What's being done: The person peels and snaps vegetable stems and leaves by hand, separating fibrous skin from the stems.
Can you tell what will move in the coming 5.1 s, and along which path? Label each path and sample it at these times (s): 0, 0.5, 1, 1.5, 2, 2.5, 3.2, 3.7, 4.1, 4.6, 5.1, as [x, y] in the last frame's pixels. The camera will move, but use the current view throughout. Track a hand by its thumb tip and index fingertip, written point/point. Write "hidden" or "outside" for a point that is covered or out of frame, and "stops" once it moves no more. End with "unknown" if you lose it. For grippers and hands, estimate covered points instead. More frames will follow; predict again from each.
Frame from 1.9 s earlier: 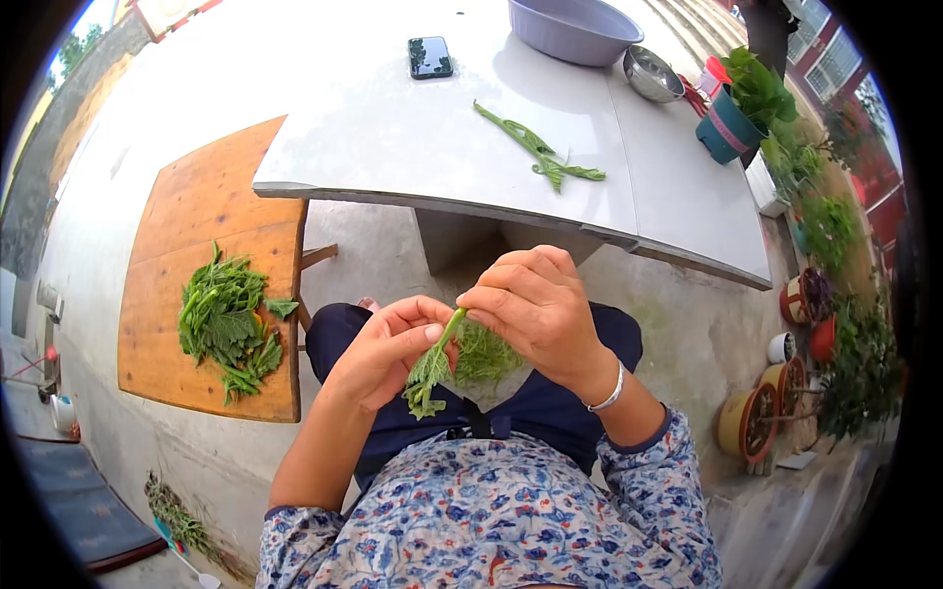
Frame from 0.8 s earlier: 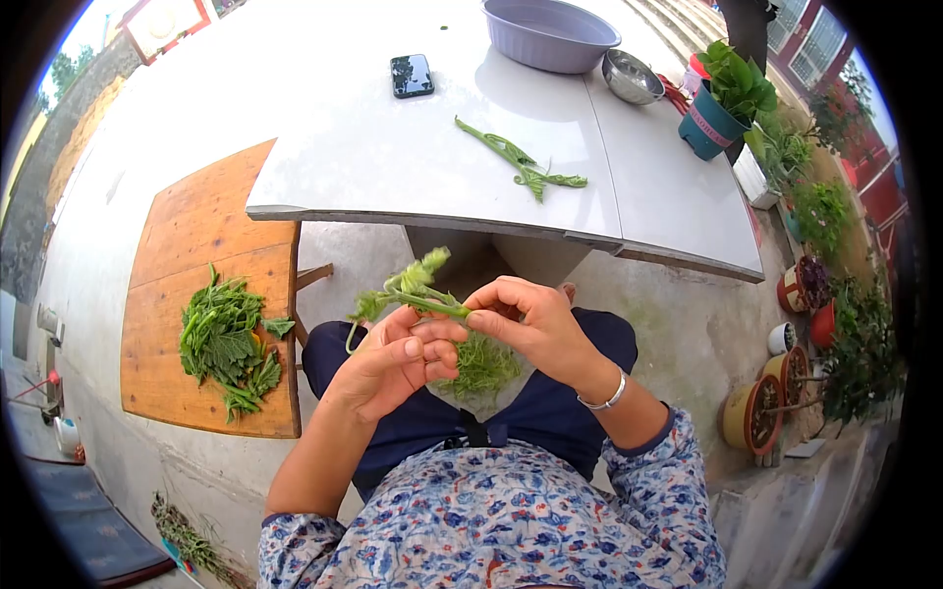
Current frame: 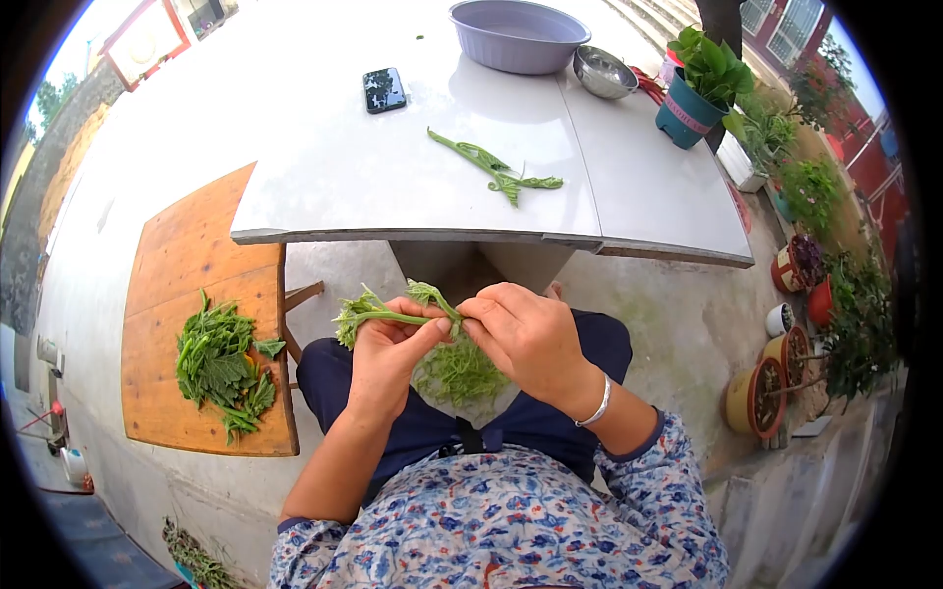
leafy green vine shoot: [418, 317] [445, 323] [469, 337] [471, 309] [486, 308] [482, 312] [480, 310] [476, 322] [454, 329] [464, 344] [471, 326]
left hand: [441, 325]/[438, 314] [472, 318]/[462, 315] [440, 318]/[450, 291] [474, 325]/[480, 311] [494, 319]/[489, 302] [479, 312]/[483, 301] [468, 320]/[480, 318] [460, 315]/[479, 311] [445, 302]/[472, 287] [461, 325]/[481, 317] [465, 330]/[464, 323]
right hand: [475, 321]/[473, 310] [492, 316]/[490, 309] [518, 314]/[510, 305] [507, 321]/[504, 307] [515, 322]/[510, 310] [519, 315]/[513, 297] [511, 325]/[519, 298] [501, 344]/[502, 340] [498, 397]/[504, 386] [496, 320]/[491, 298] [497, 327]/[487, 318]

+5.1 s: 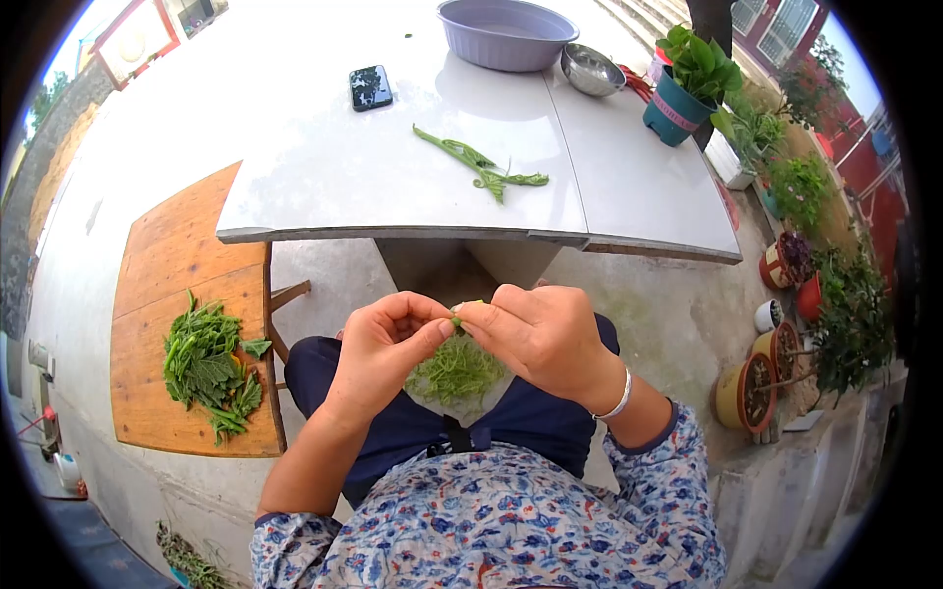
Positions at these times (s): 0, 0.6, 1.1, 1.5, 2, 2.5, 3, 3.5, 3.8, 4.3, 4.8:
leafy green vine shoot: [455, 322] [459, 306] [462, 318] [456, 311] [458, 309] [462, 306] [467, 317] [455, 299] [372, 314] [436, 321] [423, 339]
left hand: [449, 327]/[448, 320] [455, 322]/[451, 309] [448, 319]/[455, 318] [453, 324]/[450, 319] [448, 317]/[448, 316] [443, 316]/[445, 311] [454, 328]/[452, 323] [399, 295]/[410, 301] [365, 293]/[378, 295] [421, 320]/[438, 318] [409, 314]/[425, 314]
right hand: [482, 323]/[471, 314] [481, 305]/[479, 304] [478, 323]/[478, 308] [476, 323]/[477, 313] [488, 315]/[492, 307] [485, 306]/[480, 300] [480, 317]/[483, 308] [508, 290]/[498, 277] [538, 286]/[530, 280] [452, 320]/[451, 300] [447, 337]/[450, 335]

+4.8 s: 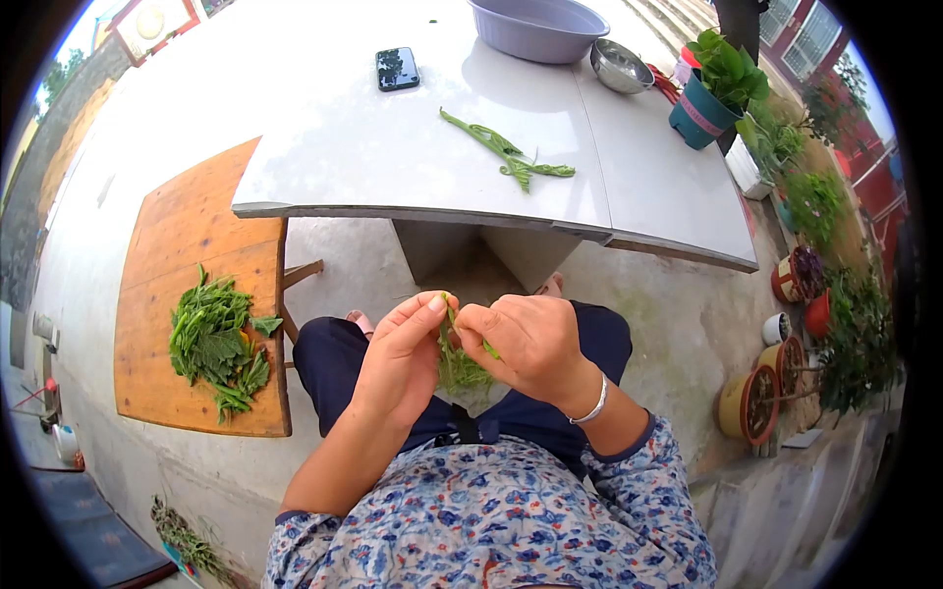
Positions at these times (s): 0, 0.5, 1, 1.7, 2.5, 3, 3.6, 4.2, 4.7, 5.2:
leafy green vine shoot: [446, 324] [467, 306] [463, 311] [449, 306] [403, 313] [420, 322] [424, 325] [429, 330] stops
left hand: [433, 298]/[450, 299] [459, 315]/[468, 304] [459, 318]/[468, 306] [414, 305]/[427, 299] [364, 307]/[377, 304] [395, 312]/[413, 312] [408, 323]/[415, 315] [411, 335]/[414, 322] [432, 334]/[425, 317] [429, 345]/[427, 331]
right hand: [471, 324]/[475, 322] [485, 300]/[495, 296] [483, 311]/[488, 309] [523, 298]/[527, 296] [530, 295]/[540, 300] [444, 343]/[449, 327] [447, 335]/[454, 326] [441, 338]/[454, 337] stops

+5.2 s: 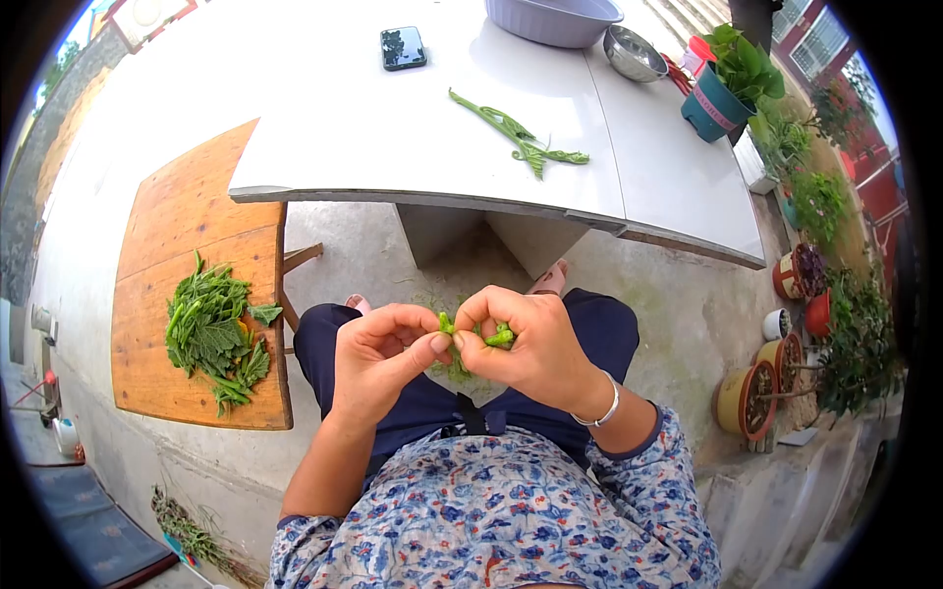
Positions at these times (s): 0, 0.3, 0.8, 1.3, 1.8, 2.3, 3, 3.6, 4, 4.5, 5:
leafy green vine shoot: [446, 327] [440, 327] [436, 324] [389, 299] [408, 312] [416, 316] [430, 331] [429, 314] [430, 320] stops
left hand: [443, 342]/[440, 327] [436, 335]/[435, 323] [420, 317]/[423, 307] [351, 282]/[355, 278] [383, 303]/[391, 291] [421, 327]/[426, 311] [437, 340]/[434, 321] [429, 328]/[437, 310] [434, 333]/[434, 317] [430, 327]/[438, 319] [425, 324]/[430, 306]
right hand: [464, 340]/[469, 332] [459, 340]/[467, 329] [469, 343]/[471, 334] [513, 346]/[515, 341] [509, 328]/[514, 322] [441, 323]/[449, 313] [454, 338]/[459, 328] [451, 317]/[451, 308] [445, 331]/[453, 320] [455, 318]/[457, 316] [451, 316]/[451, 309]

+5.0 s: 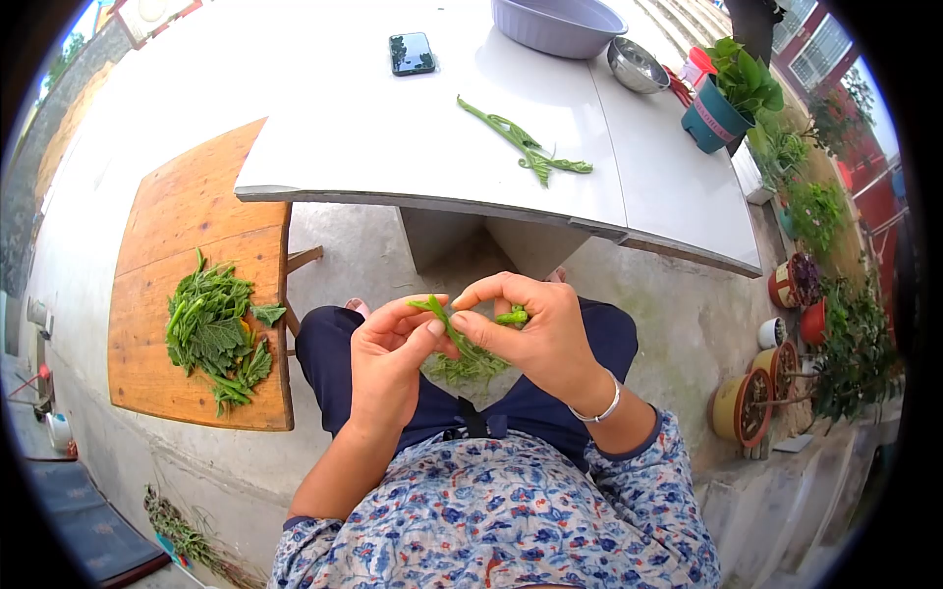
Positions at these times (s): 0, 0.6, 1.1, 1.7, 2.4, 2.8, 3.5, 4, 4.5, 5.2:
leafy green vine shoot: [445, 322] [444, 334] [445, 323] [431, 320] [388, 302] [421, 335] [434, 325] [443, 318] [444, 322] [446, 333]
left hand: [437, 325]/[442, 307] [442, 339]/[437, 323] [442, 332]/[445, 317] [411, 310]/[419, 301] [353, 295]/[359, 279] [396, 316]/[406, 308] [428, 338]/[426, 318] [442, 336]/[442, 321] [448, 341]/[441, 323] [437, 321]/[437, 313]
right hand: [465, 317]/[464, 310] [461, 331]/[472, 325] [462, 324]/[465, 319] [478, 334]/[477, 332] [543, 331]/[545, 331] [505, 317]/[508, 304] [453, 332]/[462, 329] [459, 334]/[475, 326] [462, 341]/[473, 334] [468, 332]/[468, 329]

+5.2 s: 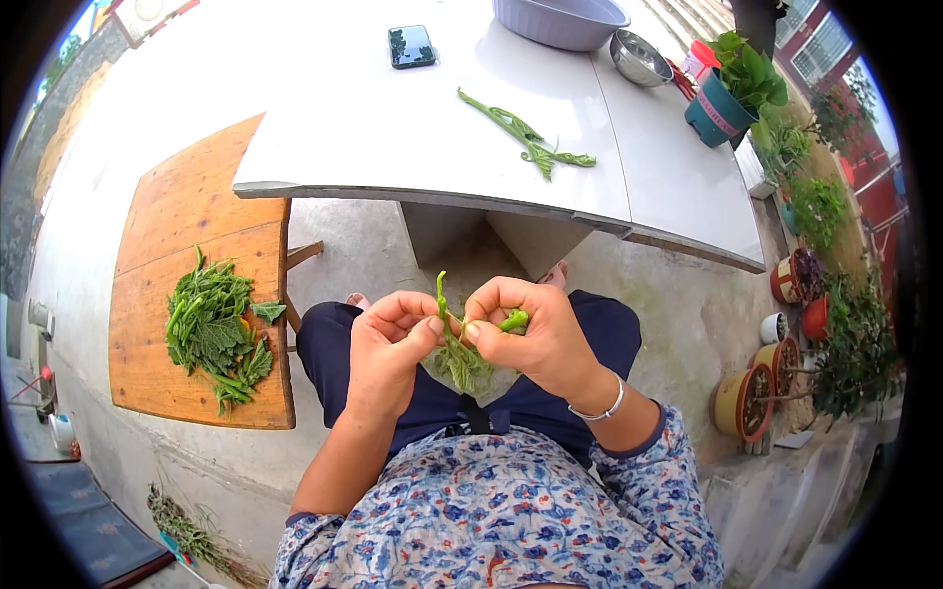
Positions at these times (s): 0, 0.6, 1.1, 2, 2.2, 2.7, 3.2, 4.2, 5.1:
leafy green vine shoot: [448, 331] [417, 313] [425, 323] [258, 317] [207, 356] [210, 378] hidden hidden hidden
long green vine shoot with tendrils: [523, 133] [523, 133] [523, 133] [523, 133] [523, 133] [523, 133] [523, 133] [470, 265] [490, 310]
left hand: [439, 319]/[439, 311] [407, 299]/[412, 302] [411, 304]/[421, 298] [377, 314]/[386, 316] [386, 319]/[402, 316] [377, 317]/[388, 309] [387, 313]/[397, 314] [505, 290]/[516, 269] [506, 331]/[505, 315]
right hand: [470, 331]/[471, 327] [535, 348]/[529, 345] [503, 333]/[512, 322] [226, 281]/[246, 296] [209, 365]/[209, 347] [227, 380]/[199, 359] [461, 136]/[467, 116] [548, 288]/[540, 273] [533, 312]/[524, 310]

